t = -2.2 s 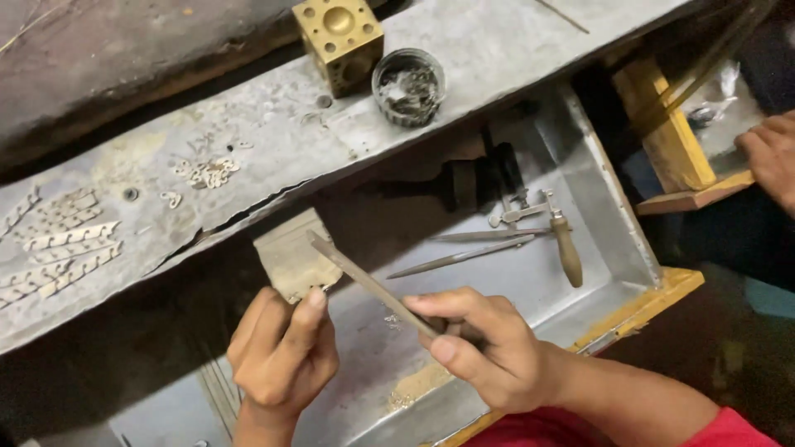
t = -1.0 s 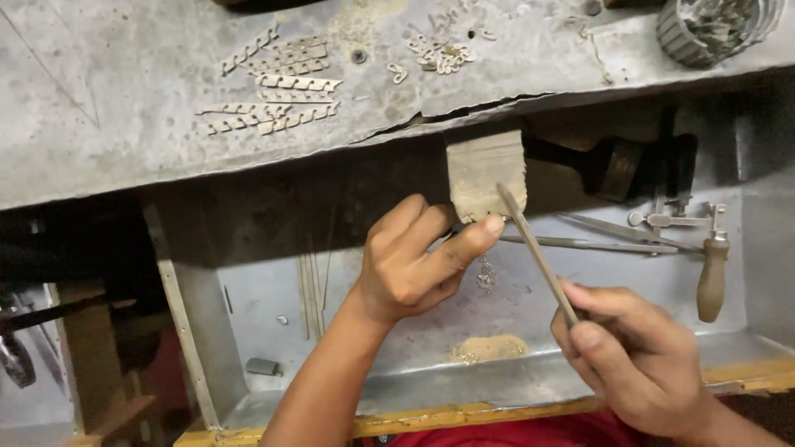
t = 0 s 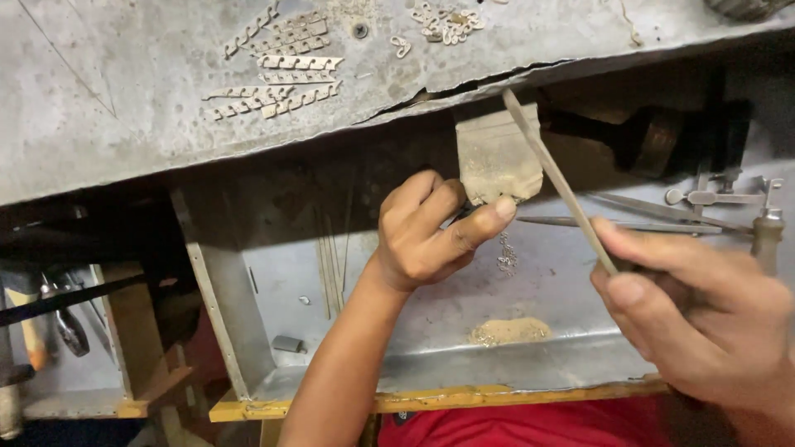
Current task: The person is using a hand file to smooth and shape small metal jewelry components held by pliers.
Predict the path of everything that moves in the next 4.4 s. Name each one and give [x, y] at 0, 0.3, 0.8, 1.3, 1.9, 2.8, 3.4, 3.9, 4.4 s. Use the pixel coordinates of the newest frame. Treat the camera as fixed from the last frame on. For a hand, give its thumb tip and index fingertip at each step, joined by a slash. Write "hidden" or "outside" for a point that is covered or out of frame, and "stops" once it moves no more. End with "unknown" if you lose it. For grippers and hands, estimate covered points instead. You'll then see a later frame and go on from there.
large flat hand file: [574, 209] [563, 246] [590, 282] [588, 246] [586, 245] [529, 217] [552, 234] [580, 275] [583, 264]
right hand: [609, 288]/[600, 232] [601, 304]/[593, 255] [645, 345]/[607, 279] [629, 323]/[607, 257] [619, 309]/[609, 259] [567, 283]/[566, 241] [584, 295]/[585, 255] [621, 333]/[599, 282] [625, 334]/[610, 275]

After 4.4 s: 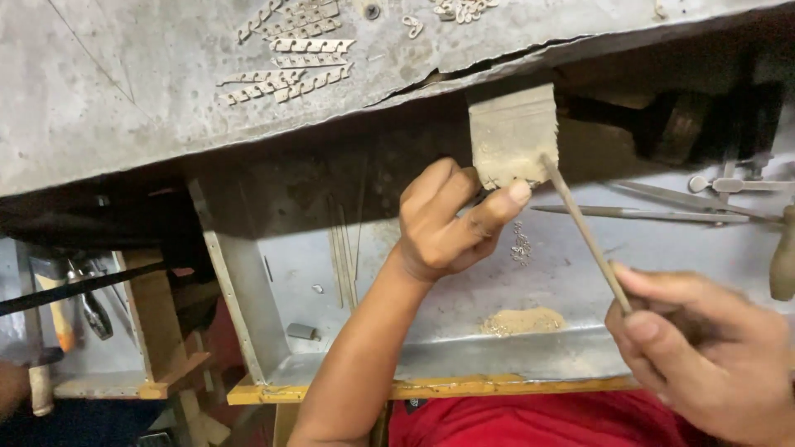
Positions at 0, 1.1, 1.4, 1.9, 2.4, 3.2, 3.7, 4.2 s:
large flat hand file: [594, 251] [706, 145] [704, 143] [644, 215] [563, 199] [530, 174] [529, 178] [586, 241]
red-handled pliers: [479, 197] [511, 262] [512, 263] [470, 213] [475, 203] [471, 200] [471, 203] [478, 201]
tiny silver jewelry piece: hidden [571, 229] [572, 232] [531, 181] hidden hidden hidden [539, 181]
left hand: [497, 196]/[523, 188] [535, 265]/[549, 229] [534, 264]/[552, 229] [476, 208]/[523, 191] [493, 198]/[532, 187] [501, 190]/[530, 186] [495, 193]/[524, 191] [502, 200]/[534, 190]
right hand: [636, 321]/[622, 262] [581, 228]/[576, 220] [583, 226]/[582, 222] [663, 322]/[674, 235] [611, 275]/[595, 217] [605, 250]/[593, 189] [584, 253]/[568, 203] [632, 322]/[610, 257]

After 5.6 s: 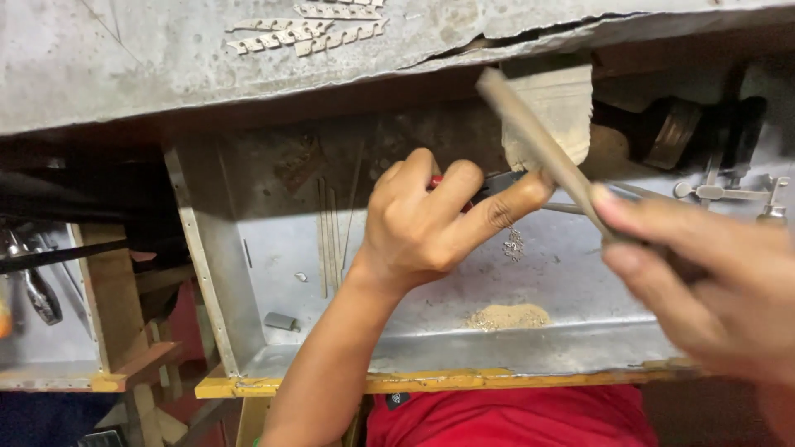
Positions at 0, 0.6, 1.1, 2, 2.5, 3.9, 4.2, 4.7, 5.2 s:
large flat hand file: [565, 174] [729, 199] [726, 197] [601, 247] [634, 222] [599, 254] [574, 194] [602, 249] [725, 192]
red-handled pliers: [482, 187] [514, 252] [520, 254] [480, 185] [480, 185] [491, 188] [489, 186] [488, 187] [514, 237]
tiny silver jewelry piece: hidden [583, 214] [587, 216] [556, 169] [555, 169] [551, 170] [553, 170] [557, 170] [571, 194]
left hand: [515, 180]/[545, 175] [542, 248]/[566, 213] [546, 251]/[571, 216] [513, 173]/[548, 177] [522, 167]/[547, 178] [512, 193]/[543, 175] [511, 189]/[547, 176] [512, 181]/[549, 177] [539, 227]/[551, 191]
right hand: [612, 255]/[606, 200] [594, 215]/[587, 199] [590, 222]/[599, 214] [647, 326]/[633, 271] [675, 298]/[661, 250] [629, 324]/[617, 279] [601, 263]/[603, 216] [638, 325]/[629, 270] [600, 217]/[625, 170]

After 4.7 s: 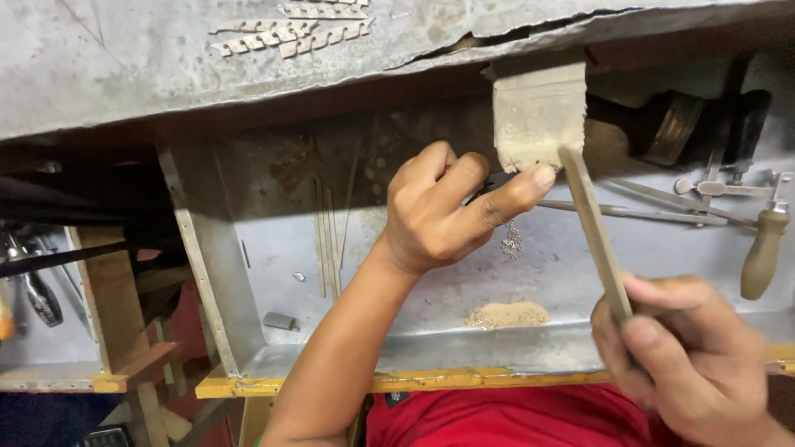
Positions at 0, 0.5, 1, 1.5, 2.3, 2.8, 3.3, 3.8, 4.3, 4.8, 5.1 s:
large flat hand file: [601, 248] [725, 191] [729, 188] [724, 164] [569, 166] [613, 222] [621, 243] [647, 230] [648, 164] [664, 186] [685, 176]
red-handled pliers: [484, 186] [511, 237] [535, 254] [509, 227] [482, 187] [481, 187] [479, 189] [480, 190] [465, 213] [344, 281] [381, 282]
tiny silver jewelry piece: [554, 169] [569, 193] [591, 220] [586, 206] hidden hidden [558, 163] [560, 163] [543, 191] [357, 269] [408, 260]
left hand: [509, 180]/[546, 176] [536, 227]/[548, 190] [557, 267]/[578, 220] [528, 230]/[567, 212] [495, 177]/[550, 175] [516, 169]/[553, 170] [521, 165]/[551, 172] [516, 170]/[547, 171] [488, 200]/[527, 195] [354, 268]/[344, 289] [390, 280]/[395, 277]
right hand: [638, 326]/[628, 271] [599, 216]/[624, 168] [608, 221]/[601, 214] [632, 242]/[642, 146] [613, 249]/[606, 198] [648, 293]/[631, 235] [668, 323]/[642, 254] [687, 305]/[660, 255] [663, 262]/[659, 202] [716, 253]/[703, 214] [708, 234]/[723, 188]

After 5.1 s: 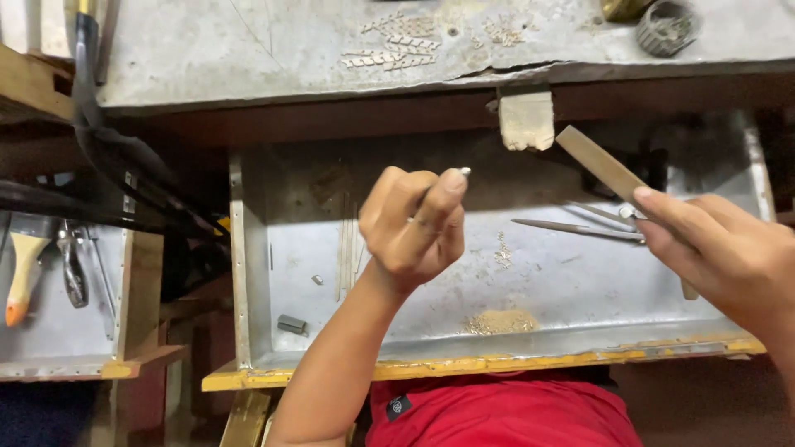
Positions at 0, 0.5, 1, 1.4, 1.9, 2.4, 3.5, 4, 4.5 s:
large flat hand file: [621, 183] [584, 223] stops
red-handled pliers: [445, 189] [536, 218] [520, 196] [474, 189] [467, 184] [462, 180] [446, 175] [464, 189] [524, 190]
tiny silver jewelry piece: [465, 171] [577, 208] [579, 194] [548, 3] hidden hidden hidden hidden hidden
tiny silver jewelry piece: hidden hidden hidden hidden hidden hidden hidden [507, 222] [543, 180]
left hand: [446, 196]/[460, 174] [531, 228]/[542, 200] [495, 217]/[520, 182] [466, 194]/[484, 157] [458, 189]/[474, 150] [456, 185]/[471, 148] [460, 183]/[468, 185] [471, 198]/[477, 171] [493, 211]/[533, 177]
right hand: [643, 224]/[645, 185] [590, 220]/[586, 199] [595, 154]/[587, 175] [567, 14]/[552, 7] [595, 28]/outside [596, 54]/[606, 3] [504, 234]/[511, 233] [506, 224]/[508, 219] [551, 189]/[579, 175]

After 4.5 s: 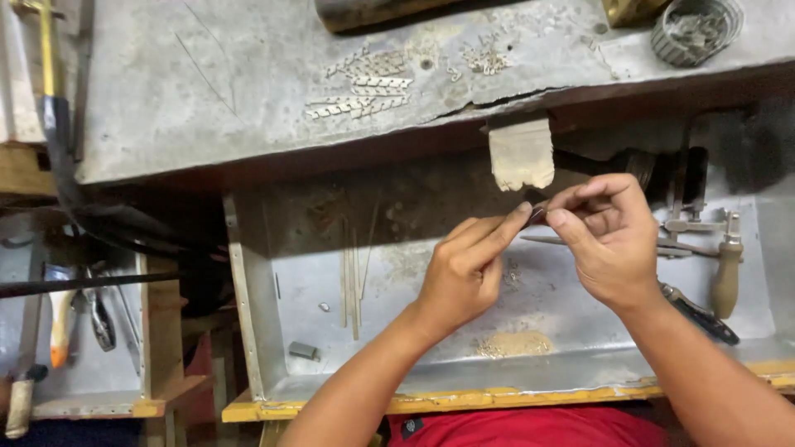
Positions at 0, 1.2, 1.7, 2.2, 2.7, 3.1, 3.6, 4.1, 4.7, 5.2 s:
large flat hand file: [665, 292] [665, 292] [665, 292] [605, 254] [633, 228] [617, 254] [583, 257] [590, 256] [593, 247] [582, 238]
red-handled pliers: [522, 221] [508, 250] [492, 258] [485, 248] [483, 210] stops
tiny silver jewelry piece: [544, 206] [551, 216] [537, 207] [527, 187] [526, 185] [527, 186] [532, 185] [538, 185] [542, 186] [533, 191]
thin needle file: [677, 246] [677, 246] [622, 250] [626, 255] stops
left hand: [490, 243]/[529, 210] [498, 259]/[534, 218] [511, 253]/[521, 210] [491, 226]/[511, 193] [474, 218]/[516, 190] [488, 208]/[520, 189] [474, 190]/[523, 188] [488, 189]/[530, 188] [509, 194]/[535, 190] [500, 196]/[525, 194]
right hand: [555, 213]/[587, 196] [553, 219]/[553, 201] [619, 272]/[628, 246] [638, 286]/[619, 230] [651, 285]/[653, 233] [647, 322]/[636, 261] [634, 327]/[610, 275] [656, 333]/[628, 288] [662, 318]/[628, 277] [644, 318]/[614, 265]

